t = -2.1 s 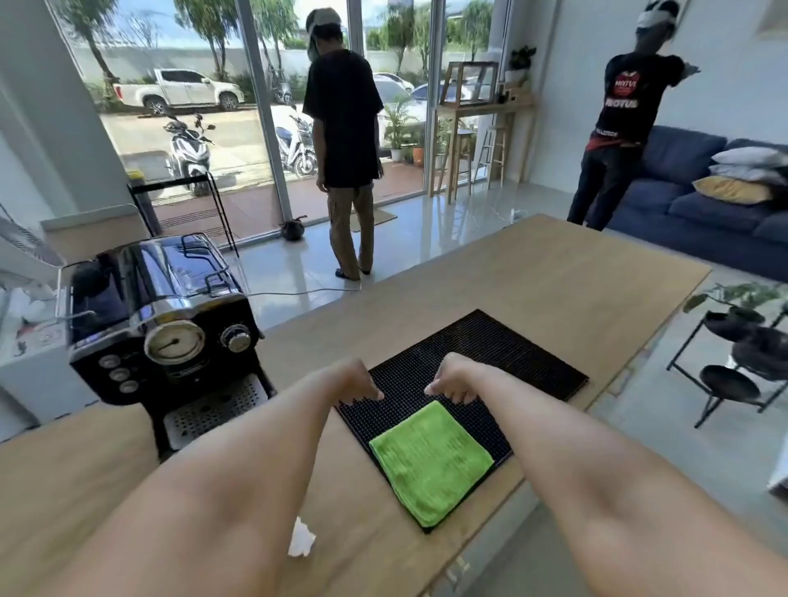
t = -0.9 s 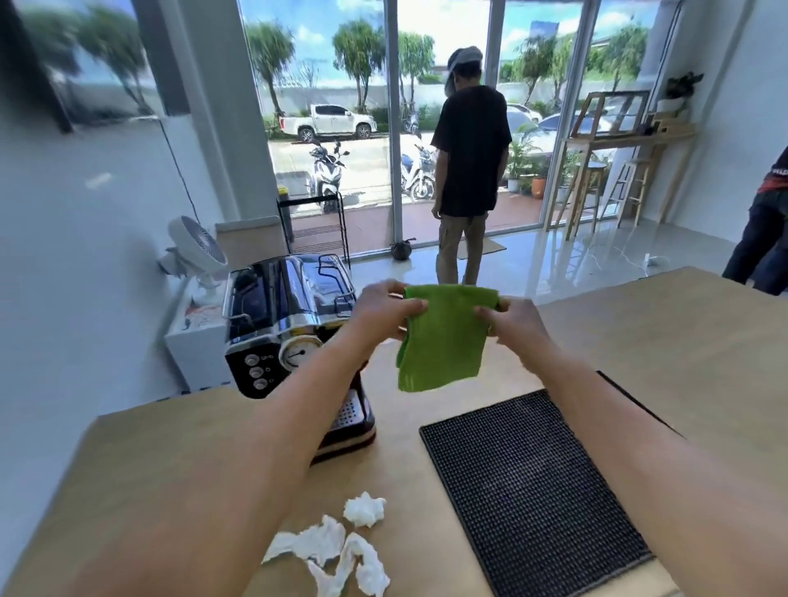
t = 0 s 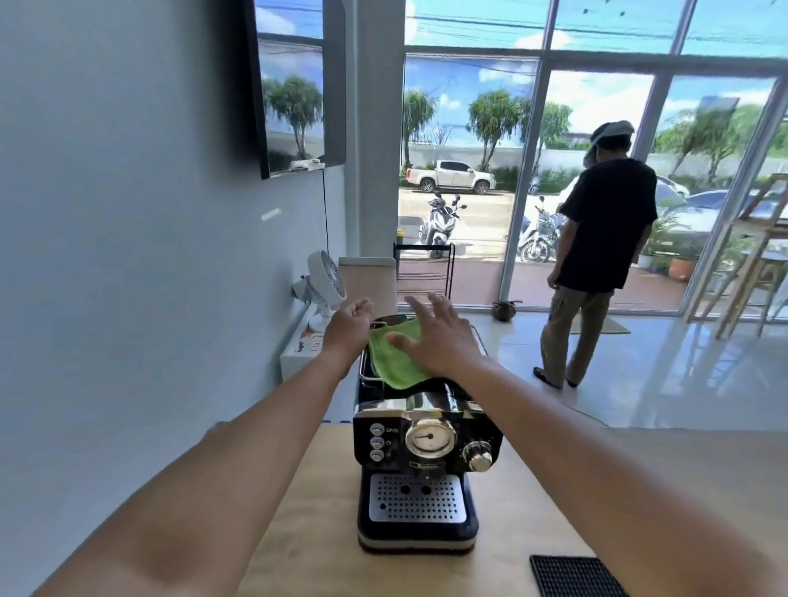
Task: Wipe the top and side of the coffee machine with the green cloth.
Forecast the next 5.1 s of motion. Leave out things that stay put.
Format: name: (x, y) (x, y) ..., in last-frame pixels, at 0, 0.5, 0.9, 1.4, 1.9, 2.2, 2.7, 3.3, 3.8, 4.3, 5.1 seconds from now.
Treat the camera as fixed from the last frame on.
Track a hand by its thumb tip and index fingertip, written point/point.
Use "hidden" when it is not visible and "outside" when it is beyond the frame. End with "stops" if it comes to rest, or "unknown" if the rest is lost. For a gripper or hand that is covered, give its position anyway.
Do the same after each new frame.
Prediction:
green cloth: (400, 356) (416, 366) (413, 371) (430, 379) (382, 324) (413, 317) (405, 317) (403, 306) (427, 372) (420, 391) (412, 373)
left hand: (372, 304)/(371, 302) (366, 328)/(361, 318) (363, 328)/(368, 328) (361, 333)/(367, 344) (358, 336)/(366, 345) (358, 330)/(365, 345) (356, 330)/(366, 347) (358, 329)/(364, 344) (359, 330)/(361, 344) (360, 331)/(364, 345) (361, 329)/(370, 341)
right hand: (391, 335)/(409, 300) (402, 361)/(384, 351) (398, 369)/(379, 357) (418, 377)/(401, 365) (357, 311)/(372, 322) (400, 303)/(409, 316) (376, 301)/(396, 321) (405, 305)/(407, 301) (394, 391)/(407, 357) (403, 403)/(400, 363) (387, 352)/(383, 338)

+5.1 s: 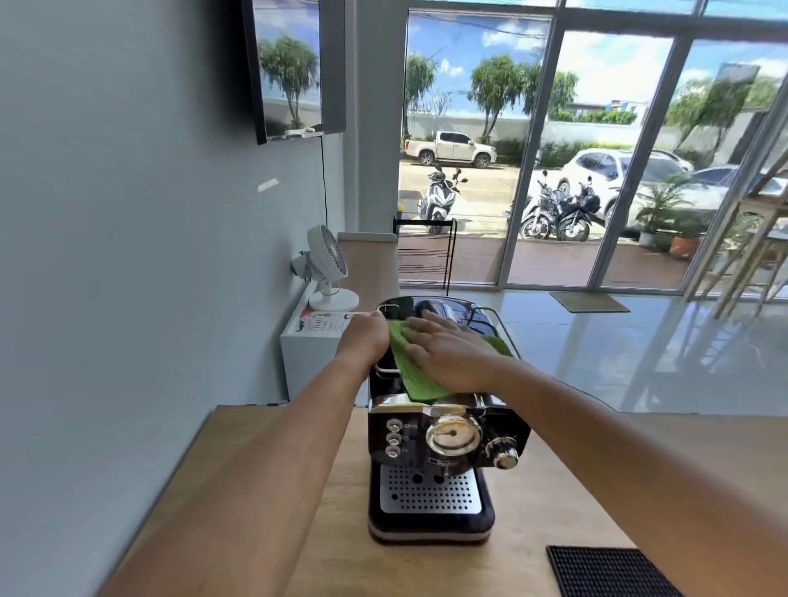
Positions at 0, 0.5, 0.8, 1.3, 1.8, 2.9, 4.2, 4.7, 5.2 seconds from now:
green cloth: (433, 364) (438, 352) (438, 358) (465, 411) (472, 418) (406, 302) (523, 398) (504, 322) (441, 341)
right hand: (405, 341)/(398, 324) (394, 341)/(383, 323) (415, 334)/(405, 320) (429, 429)/(409, 398) (450, 448)/(428, 403) (404, 293)/(409, 305) (516, 377)/(494, 365) (498, 275)/(495, 277) (424, 349)/(453, 324)

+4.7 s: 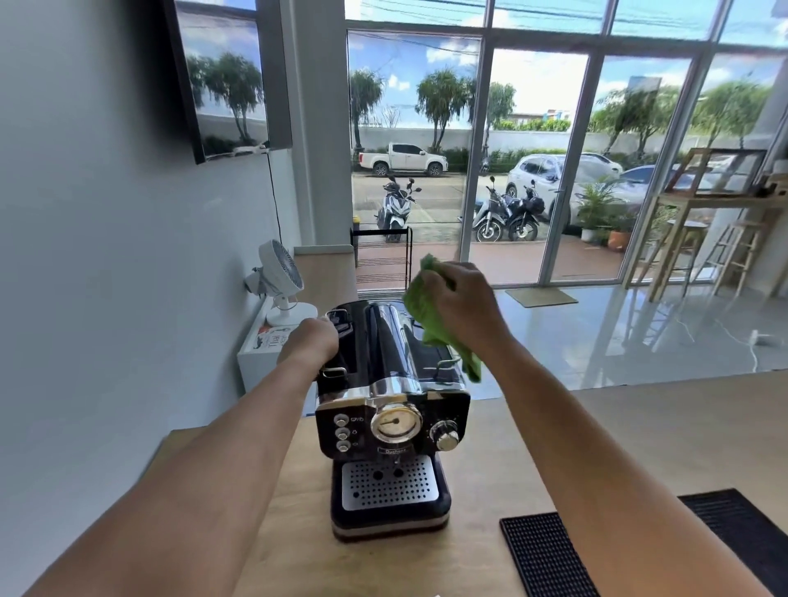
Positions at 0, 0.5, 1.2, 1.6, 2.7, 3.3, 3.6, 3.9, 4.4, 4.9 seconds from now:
green cloth: (433, 314) (383, 338) (357, 338) (354, 322) (361, 333) (354, 350) (375, 346) (400, 384) (394, 397) (384, 382)
right hand: (423, 272)/(424, 274) (366, 346)/(394, 321) (359, 338)/(367, 309) (356, 318)/(373, 296) (359, 324)/(366, 306) (342, 357)/(337, 337) (367, 323)/(377, 306) (374, 357)/(371, 333) (354, 363)/(347, 345) (352, 354)/(346, 337)

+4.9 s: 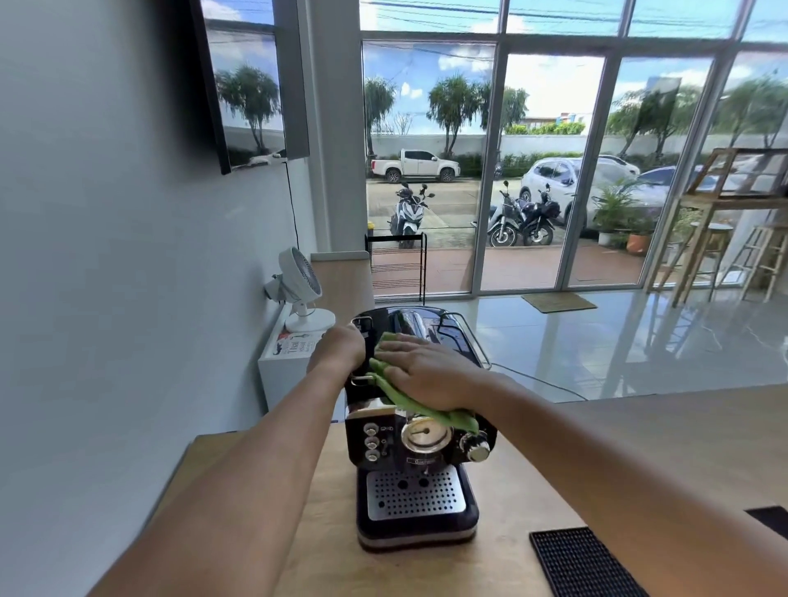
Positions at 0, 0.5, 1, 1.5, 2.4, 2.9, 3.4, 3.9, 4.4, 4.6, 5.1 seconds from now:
green cloth: (412, 391) (368, 419) (405, 422) (471, 428) (398, 348) (381, 361) (403, 360) (364, 321) (427, 308) (446, 311) (489, 396)
right hand: (380, 362)/(372, 345) (386, 444)/(348, 418) (410, 440)/(384, 415) (481, 434)/(453, 410) (390, 325)/(399, 302) (381, 361)/(375, 336) (410, 356)/(400, 349) (349, 315)/(365, 322) (426, 304)/(428, 316) (452, 302)/(437, 317) (491, 381)/(474, 370)

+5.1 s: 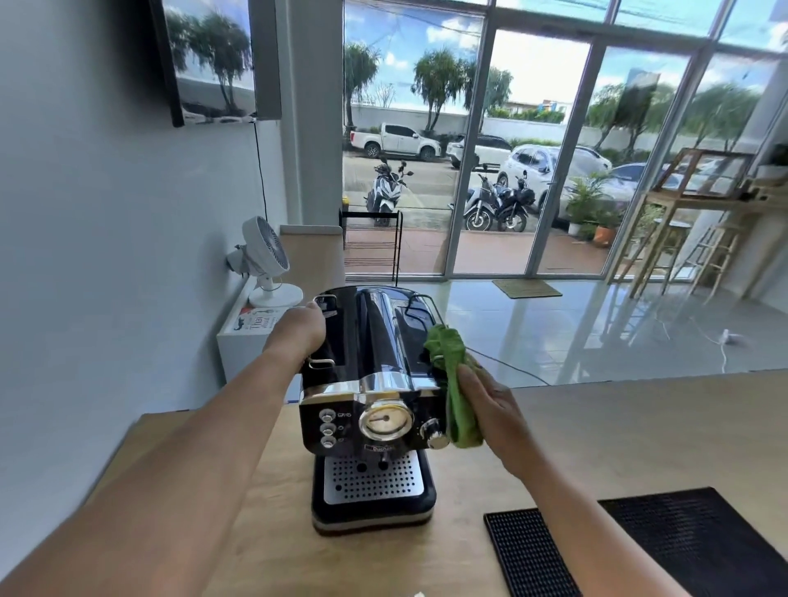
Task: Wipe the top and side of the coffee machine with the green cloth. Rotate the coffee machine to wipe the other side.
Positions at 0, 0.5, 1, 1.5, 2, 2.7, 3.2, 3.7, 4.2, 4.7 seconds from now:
green cloth: (453, 383) (400, 328) (359, 350) (353, 366) (492, 331) (442, 331) (393, 423) (508, 350) (432, 354) (435, 395)
black and chrome coffee machine: (377, 410) (377, 410) (377, 410) (377, 410) (377, 410) (360, 405) (345, 411) stops
left hand: (308, 304)/(307, 323) (309, 303)/(306, 323) (301, 309)/(309, 325) (307, 312)/(315, 326) (309, 312)/(314, 324) (303, 311)/(311, 316) (342, 297)/(343, 304) (379, 290)/(377, 287) (405, 307)/(400, 295) (445, 325)/(425, 307)
right hand: (456, 368)/(440, 355) (387, 297)/(398, 323) (350, 344)/(339, 325) (347, 365)/(334, 345) (497, 278)/(486, 312) (430, 308)/(436, 318) (386, 374)/(394, 385) (517, 299)/(491, 309) (424, 313)/(406, 304) (425, 339)/(401, 351)

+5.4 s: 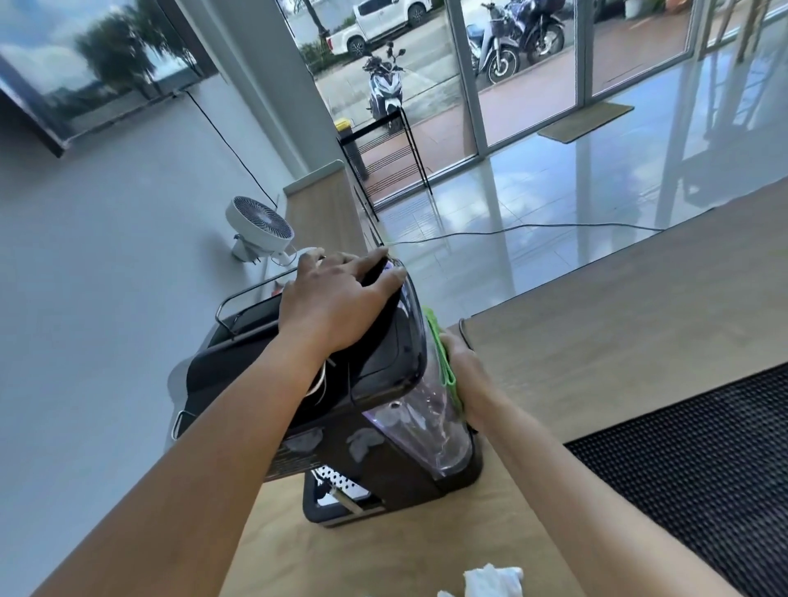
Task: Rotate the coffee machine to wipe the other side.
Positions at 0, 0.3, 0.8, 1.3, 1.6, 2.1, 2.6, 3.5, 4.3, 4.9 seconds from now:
green cloth: (442, 359) (430, 326) (430, 313) (430, 310) (460, 398) (433, 403) (438, 416) (421, 414) (458, 431) (454, 404)
right hand: (434, 333)/(410, 347) (421, 297)/(400, 320) (423, 297)/(395, 308) (418, 292)/(388, 306) (462, 379)/(433, 381) (444, 408)/(443, 376) (441, 427)/(451, 391) (391, 424)/(426, 378) (469, 421)/(464, 400) (455, 372)/(442, 358)

